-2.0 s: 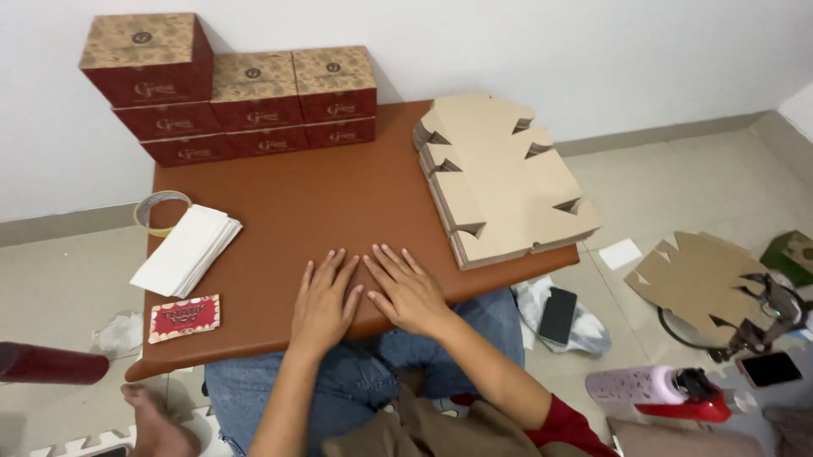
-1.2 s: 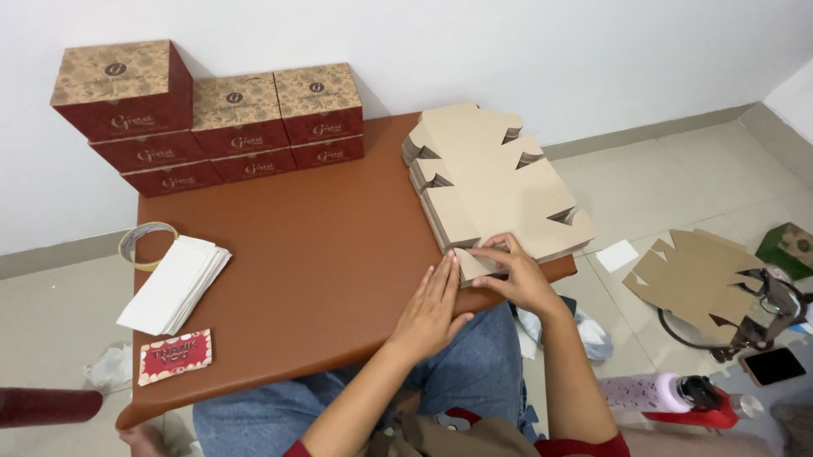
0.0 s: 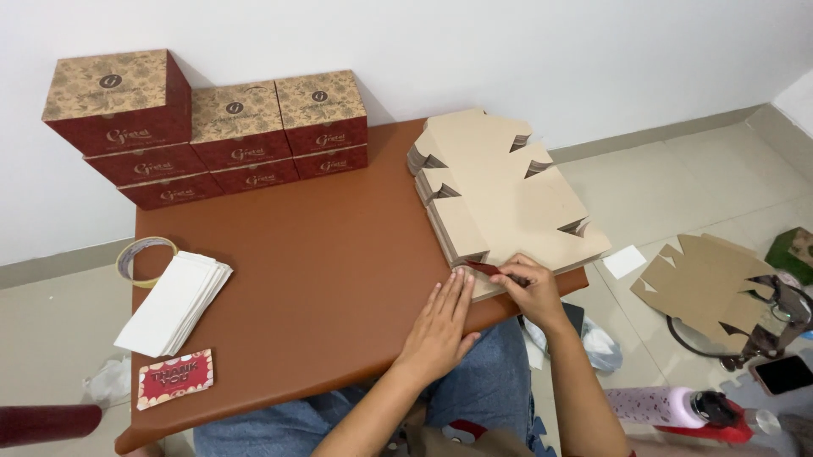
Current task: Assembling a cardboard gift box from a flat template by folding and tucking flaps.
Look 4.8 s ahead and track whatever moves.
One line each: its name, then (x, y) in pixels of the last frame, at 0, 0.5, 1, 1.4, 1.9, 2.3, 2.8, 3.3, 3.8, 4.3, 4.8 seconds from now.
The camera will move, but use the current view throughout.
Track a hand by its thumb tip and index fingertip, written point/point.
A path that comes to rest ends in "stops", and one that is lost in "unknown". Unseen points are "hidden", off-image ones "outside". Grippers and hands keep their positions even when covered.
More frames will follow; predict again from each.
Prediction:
red and brown cardboard box template: (506, 197) (508, 199) (508, 199) (512, 196) (515, 199) (409, 268) (301, 308) (311, 288) (315, 283) (310, 283) (327, 300)
left hand: (478, 335)/(469, 276) (487, 337)/(474, 275) (487, 335)/(473, 275) (486, 336)/(475, 277) (483, 327)/(472, 284) (413, 416)/(400, 413) (282, 415)/(282, 409) (273, 361)/(251, 328) (278, 359)/(241, 327) (315, 367)/(270, 327) (297, 411)/(298, 350)
right hand: (492, 279)/(493, 279) (495, 280)/(502, 286) (497, 283)/(500, 281) (498, 279)/(510, 277) (532, 272)/(525, 265) (396, 352)/(379, 345) (317, 404)/(314, 392) (390, 317)/(384, 289) (302, 380)/(301, 319) (324, 367)/(312, 323) (412, 369)/(381, 322)

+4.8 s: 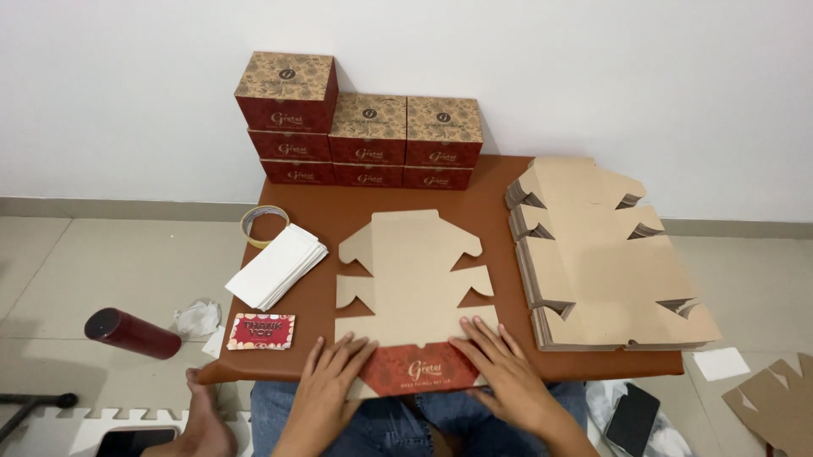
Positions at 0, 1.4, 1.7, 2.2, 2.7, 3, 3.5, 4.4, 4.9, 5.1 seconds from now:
red and brown cardboard box template: (413, 302) (415, 311) (406, 306) (414, 313) (428, 320) (431, 321) (430, 318) (440, 323) (425, 293) (425, 294)
left hand: (357, 398)/(373, 341) (349, 347)/(328, 310) (355, 380)/(342, 384) (391, 320)/(356, 283) (400, 296)/(426, 266) (410, 320)/(410, 292) (420, 345)/(402, 294) (419, 311)/(403, 290) (388, 273)/(392, 251) (396, 282)/(397, 263)
right hand: (470, 392)/(452, 338) (374, 379)/(362, 356) (448, 310)/(448, 280) (421, 397)/(420, 357) (451, 389)/(440, 378) (454, 371)/(450, 367) (446, 382)/(432, 381) (441, 390)/(443, 339) (439, 384)/(439, 334) (439, 382)/(440, 332)

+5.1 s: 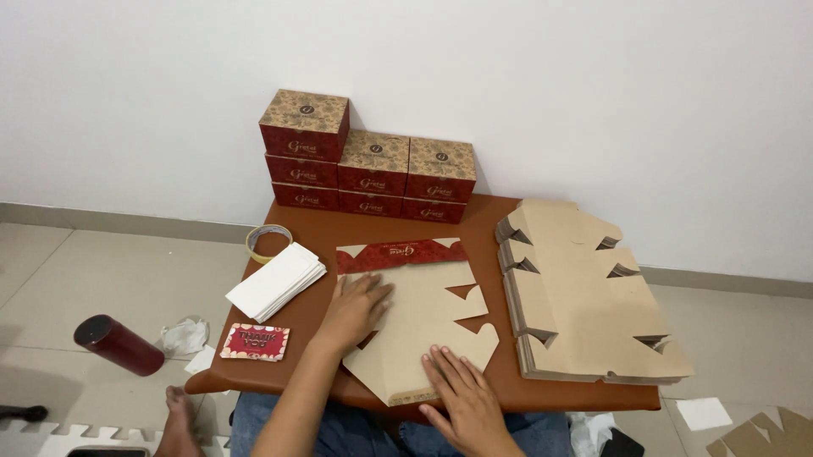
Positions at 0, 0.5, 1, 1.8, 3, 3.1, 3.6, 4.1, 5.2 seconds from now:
red and brown cardboard box template: (414, 317) (410, 312) (408, 331) (411, 311) (372, 342) (382, 334) (391, 322) (413, 320) (410, 317)
left hand: (387, 305)/(389, 287) (380, 408)/(401, 357) (358, 385)/(368, 380) (340, 338)/(343, 306) (381, 423)/(387, 395) (378, 423)/(389, 408) (318, 408)/(326, 349) (335, 368)/(341, 337) (314, 365)/(317, 345)
right hand: (422, 405)/(426, 355) (418, 406)/(426, 360) (457, 401)/(464, 367) (360, 371)/(370, 322) (454, 296)/(439, 298) (474, 285)/(462, 287) (498, 390)/(479, 368) (407, 430)/(391, 388) (364, 398)/(378, 348)

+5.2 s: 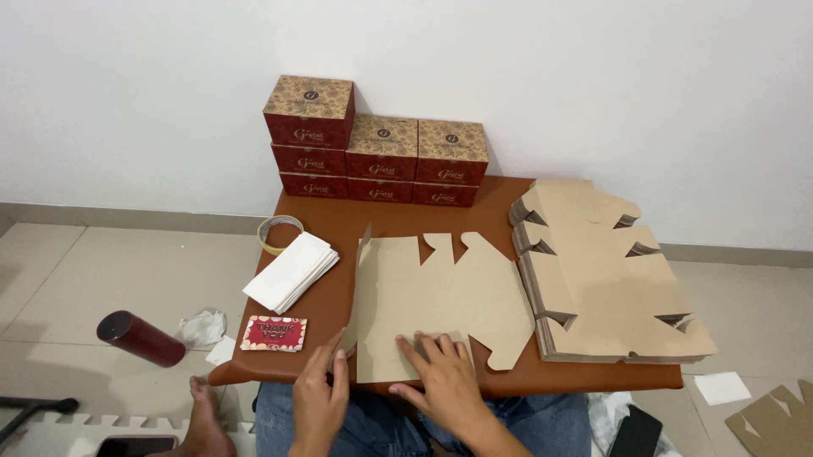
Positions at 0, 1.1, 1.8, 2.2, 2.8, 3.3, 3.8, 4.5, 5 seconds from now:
red and brown cardboard box template: (432, 305) (419, 302) (421, 302) (418, 293) (417, 292) (424, 291) (422, 288) (427, 293) (426, 299)
left hand: (339, 356)/(340, 335) (323, 336)/(300, 305) (336, 345)/(339, 322) (338, 339)/(338, 318) (354, 326)/(339, 310) (396, 331)/(401, 313) (425, 341)/(431, 314) (429, 349)/(433, 328) (432, 358)/(436, 329)
right hand: (390, 386)/(400, 336) (340, 337)/(356, 328) (403, 401)/(393, 345) (418, 327)/(413, 297) (373, 360)/(364, 333) (456, 369)/(449, 330) (455, 330)/(475, 288) (523, 358)/(512, 344) (516, 328)/(509, 326)

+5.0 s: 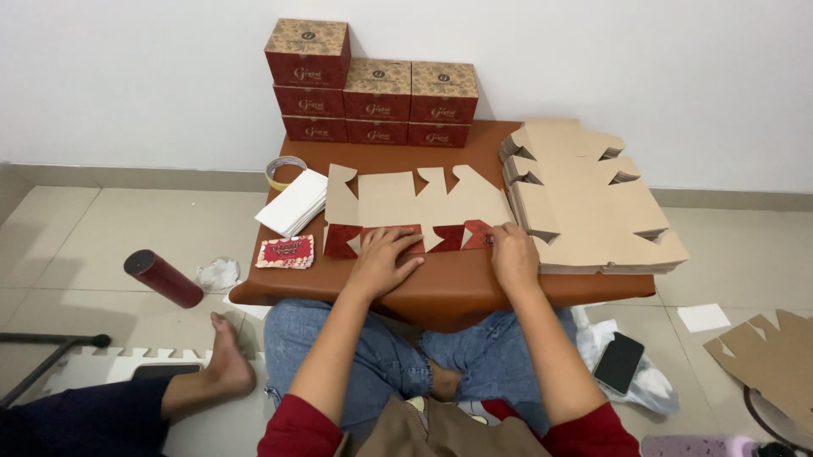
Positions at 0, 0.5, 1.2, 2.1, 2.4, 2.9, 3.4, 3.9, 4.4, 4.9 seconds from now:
left hand: (419, 262)/(422, 239) (418, 263)/(420, 240) (413, 257)/(415, 234) (413, 249)/(411, 227) (413, 248)/(412, 228) (418, 251)/(404, 234) (415, 248)/(404, 227) (423, 249)/(416, 217) (426, 249)/(420, 215) (337, 246)/(311, 200)
right hand: (496, 239)/(490, 238) (479, 231)/(475, 193) (457, 202)/(453, 193) (431, 199)/(414, 196) (428, 201)/(412, 170) (407, 198)/(394, 201) (353, 201)/(358, 186) (367, 185)/(368, 177) (363, 211)/(341, 185) (495, 183)/(491, 154)

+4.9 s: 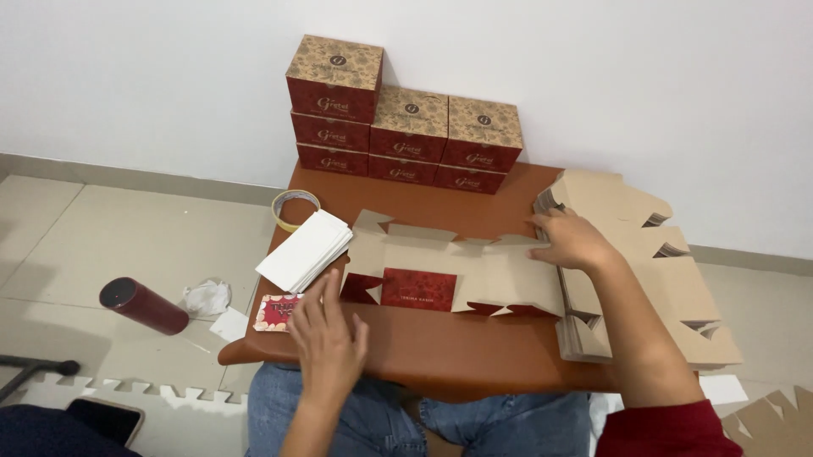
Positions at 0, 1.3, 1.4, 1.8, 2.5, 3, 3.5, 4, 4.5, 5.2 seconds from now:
red and brown cardboard box template: (451, 267) (450, 261) (451, 262) (435, 280) (445, 266) (447, 268) (447, 266) (448, 263) (437, 257) (466, 289)
left hand: (354, 321)/(332, 272) (380, 321)/(406, 310) (386, 318)/(400, 315) (478, 367)/(474, 373) (447, 309)/(441, 308) (447, 301)/(440, 298) (445, 296)/(443, 294) (446, 300)/(448, 297) (475, 320)/(472, 314) (391, 341)/(406, 318)
right hand: (534, 256)/(531, 219) (489, 358)/(481, 318) (497, 349)/(489, 331) (545, 326)/(523, 318) (490, 346)/(484, 336) (496, 357)/(498, 351) (486, 327)/(494, 323) (482, 327)/(488, 329) (523, 317)/(497, 299) (494, 375)/(485, 367)

